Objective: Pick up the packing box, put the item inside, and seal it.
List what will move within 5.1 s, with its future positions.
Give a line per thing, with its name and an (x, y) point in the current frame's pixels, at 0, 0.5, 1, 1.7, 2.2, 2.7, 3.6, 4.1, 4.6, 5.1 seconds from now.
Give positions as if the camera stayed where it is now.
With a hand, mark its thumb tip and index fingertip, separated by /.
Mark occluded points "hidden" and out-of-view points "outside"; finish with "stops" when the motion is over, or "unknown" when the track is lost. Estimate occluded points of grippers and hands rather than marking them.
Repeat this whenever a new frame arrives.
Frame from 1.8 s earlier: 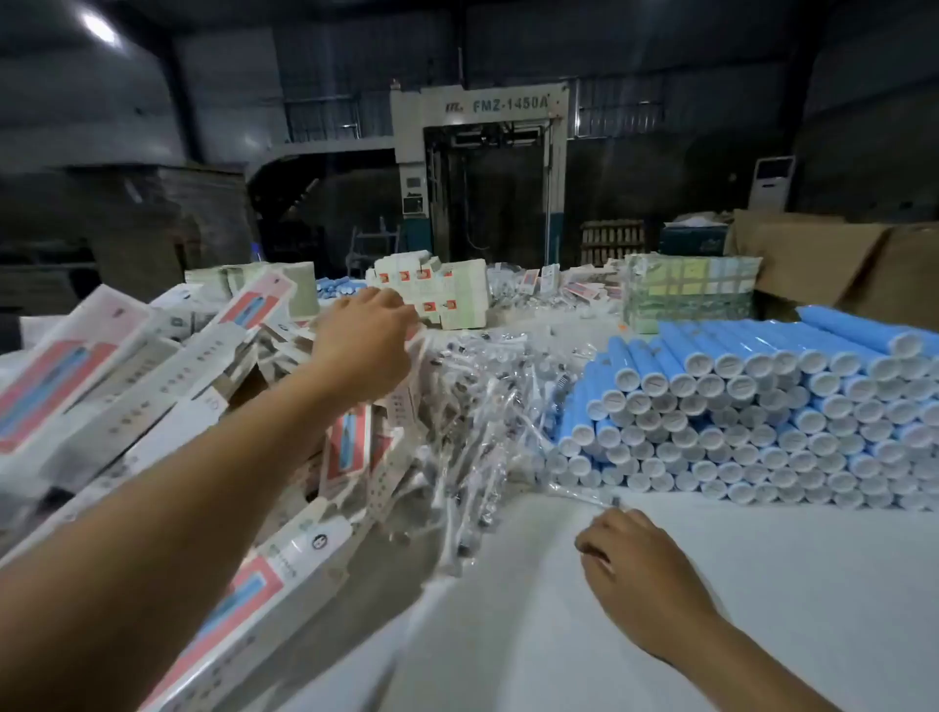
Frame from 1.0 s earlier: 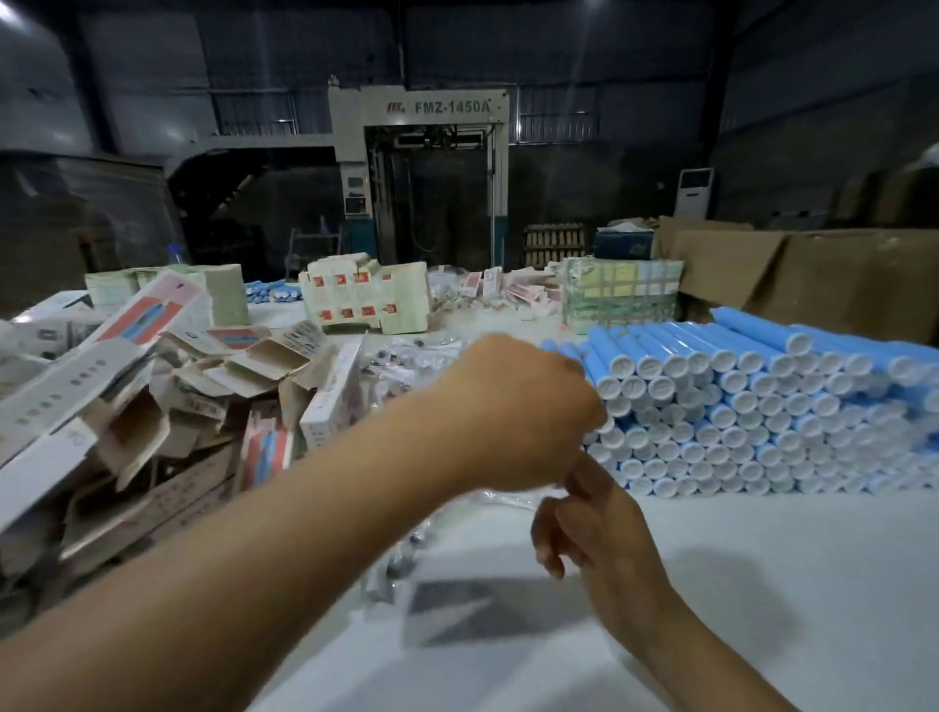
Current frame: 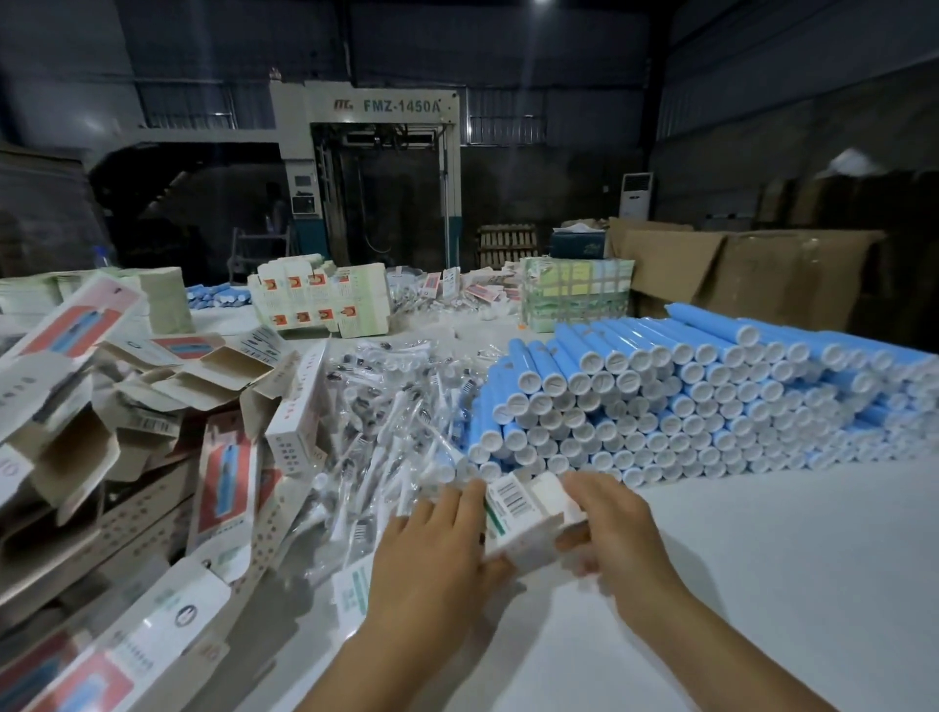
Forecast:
white and pink toothbrush box: (458, 546) (446, 570) (446, 571) (457, 572) (412, 612) (412, 615) (468, 573) (459, 570) (471, 570) (485, 581)
blue electric toothbrush handle: hidden (580, 350) (563, 316) (611, 507) hidden hidden hidden hidden hidden hidden
left hand: (514, 545)/(479, 456) (522, 611)/(482, 510) (527, 579)/(493, 492) (528, 567)/(493, 485) (533, 596)/(507, 543) (521, 610)/(507, 559) (544, 569)/(505, 484) (532, 551)/(490, 477) (549, 567)/(510, 484) (559, 599)/(521, 513)
right hand: (561, 489)/(551, 488) (556, 316)/(560, 319) (544, 294)/(552, 263) (623, 488)/(659, 459) (417, 493)/(411, 497) (401, 490)/(384, 466) (583, 499)/(566, 509) (577, 532)/(557, 536) (567, 539)/(577, 482) (576, 539)/(563, 535)

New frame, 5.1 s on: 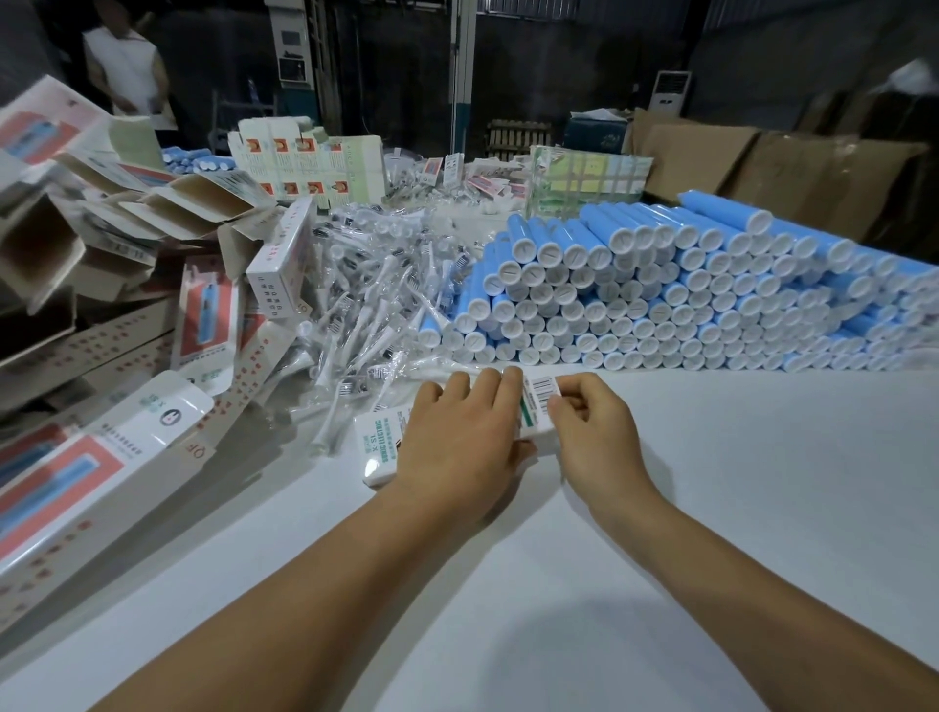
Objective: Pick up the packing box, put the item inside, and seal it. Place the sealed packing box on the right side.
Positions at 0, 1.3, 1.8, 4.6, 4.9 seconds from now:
white and pink toothbrush box: (461, 427) (466, 419) (472, 420) outside outside
right hand: (551, 397)/(540, 392) (572, 385)/(547, 361) (569, 399)/(546, 362) unknown

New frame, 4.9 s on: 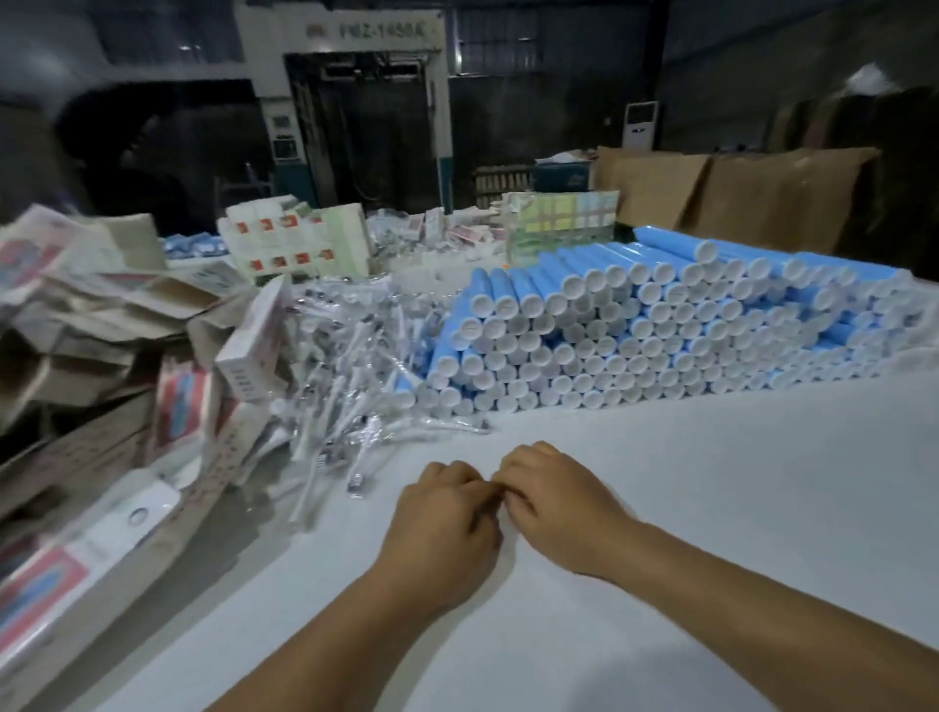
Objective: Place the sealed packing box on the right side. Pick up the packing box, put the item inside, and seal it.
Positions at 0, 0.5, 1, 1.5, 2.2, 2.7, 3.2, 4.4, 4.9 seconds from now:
white and pink toothbrush box: (254, 338) (254, 338) (262, 308) (503, 424) (482, 471) (482, 494) (483, 480) (469, 487) (473, 495)
blue electric toothbrush handle: (675, 242) (675, 242) (675, 242) (675, 242) (675, 242) (675, 242) (695, 214) hidden hidden
left hand: (486, 505)/(504, 496) (404, 398)/(421, 389) (260, 326)/(246, 327) (440, 446)/(422, 426) (529, 501)/(469, 446) (534, 513)/(478, 477) (536, 502)/(487, 438) (528, 507)/(476, 444) unknown
right hand: (504, 484)/(489, 488) (498, 488)/(477, 492) (500, 494)/(483, 498) (593, 401)/(554, 419) (582, 397)/(569, 394) (685, 222)/(690, 219) (660, 246)/(759, 128) (591, 426)/(576, 436) (360, 441)/(322, 447)

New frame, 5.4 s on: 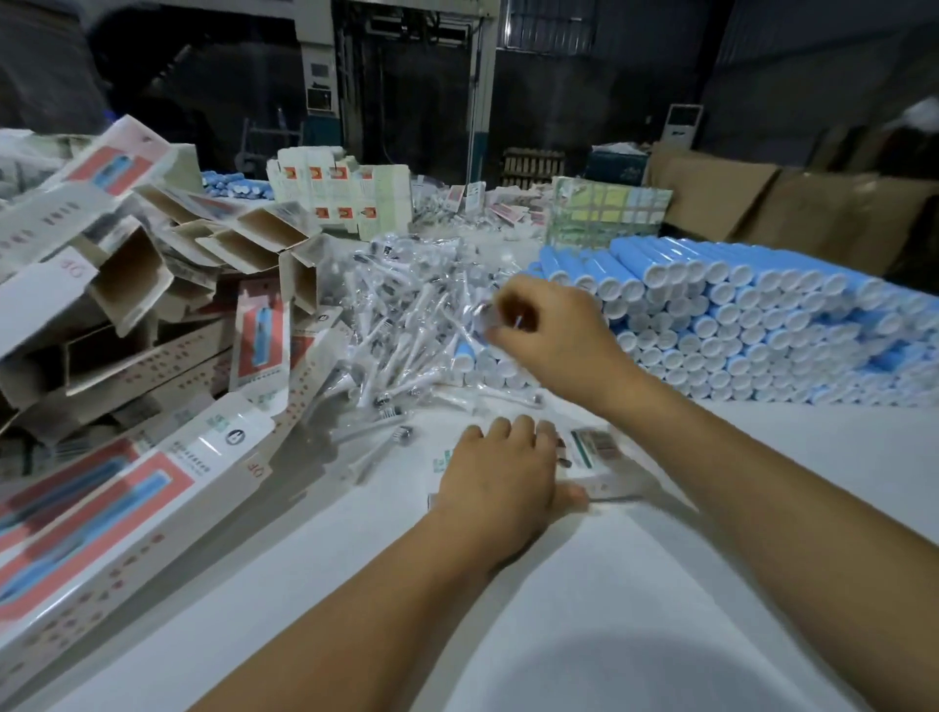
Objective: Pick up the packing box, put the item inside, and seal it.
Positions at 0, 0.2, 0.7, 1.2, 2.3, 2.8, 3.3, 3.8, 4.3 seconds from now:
white and pink toothbrush box: (536, 470) (534, 458) (542, 455) (515, 432) (532, 457) (547, 444) (542, 456) (542, 446) (549, 449)
plastic-wrapped white brush head: (489, 319) (697, 358) hidden hidden hidden hidden hidden hidden hidden
left hand: (577, 487)/(527, 428) (591, 474)/(541, 417) (597, 479)/(543, 409) (563, 438)/(514, 388) (591, 480)/(535, 402) (601, 465)/(543, 396) (602, 469)/(551, 396) (600, 464)/(540, 409) (602, 478)/(546, 415)
right hand: (482, 325)/(485, 317) (695, 344)/(723, 315) (633, 406)/(647, 411) (650, 412)/(628, 425) (607, 433)/(601, 433) (637, 397)/(593, 398) (630, 412)/(594, 421) (641, 414)/(630, 381) (646, 424)/(629, 385)

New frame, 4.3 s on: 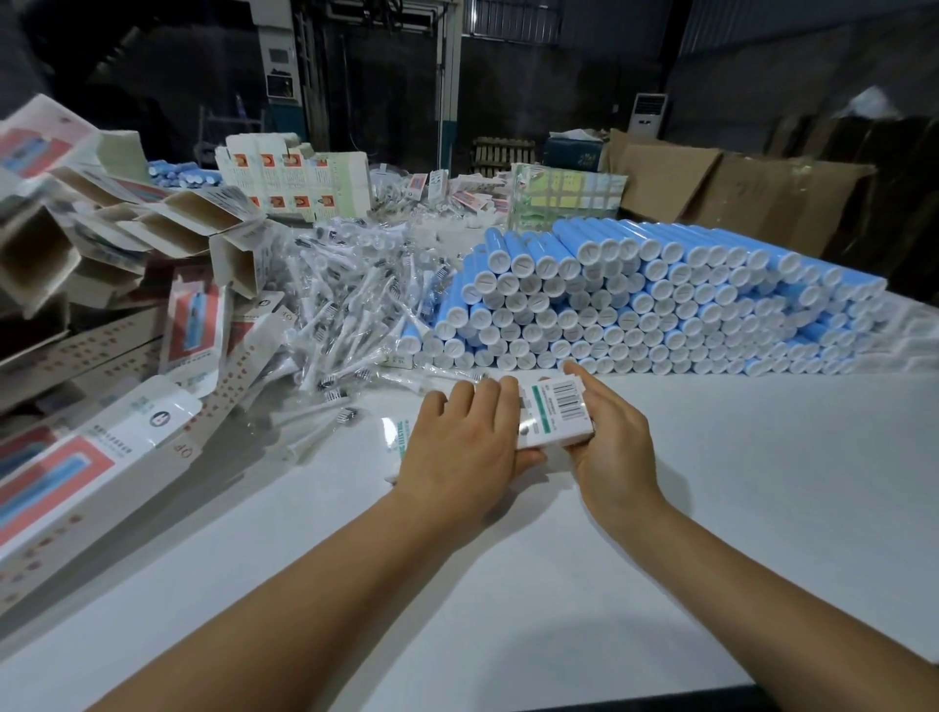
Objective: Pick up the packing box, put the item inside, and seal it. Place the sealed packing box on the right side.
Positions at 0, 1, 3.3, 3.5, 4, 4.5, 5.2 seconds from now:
white and pink toothbrush box: (487, 421) (473, 421) outside outside hidden hidden hidden
white and pink toothbrush box: (59, 482) (59, 482) (59, 482) (59, 482) (59, 482) (32, 517) (151, 450)
left hand: (535, 446)/(484, 389) (531, 425)/(479, 367) unknown
right hand: (578, 395)/(561, 358) (554, 394)/(535, 381) unknown

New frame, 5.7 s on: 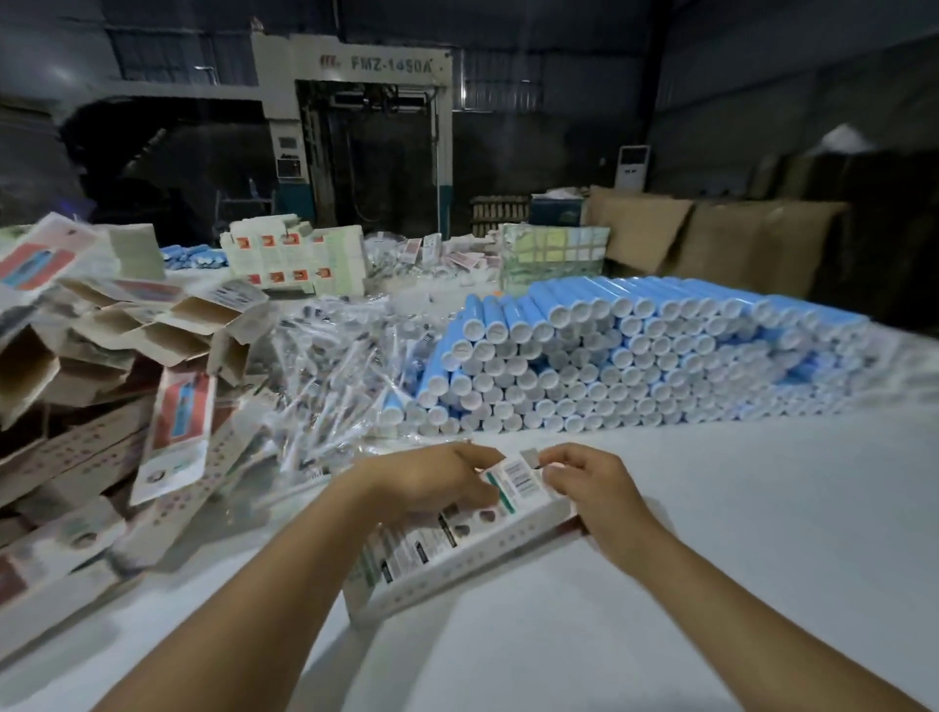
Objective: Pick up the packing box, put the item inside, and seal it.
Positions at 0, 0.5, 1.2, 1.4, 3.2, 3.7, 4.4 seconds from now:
white and pink toothbrush box: (455, 536) (455, 520) (464, 524) (463, 521) (456, 517) (456, 505) (426, 497)
blue electric toothbrush handle: hidden hidden (547, 306) (541, 282) hidden hidden hidden
left hand: (491, 494)/(513, 489) (511, 527)/(493, 450) (515, 530)/(503, 454) (514, 528)/(500, 454) (495, 524)/(482, 443) (514, 517)/(485, 434) (488, 488)/(456, 416)
right hand: (541, 473)/(526, 471) (571, 423)/(561, 421) (535, 307)/(537, 294) (528, 274)/(555, 206) (519, 359)/(530, 364) (547, 431)/(533, 444) (535, 464)/(522, 447)

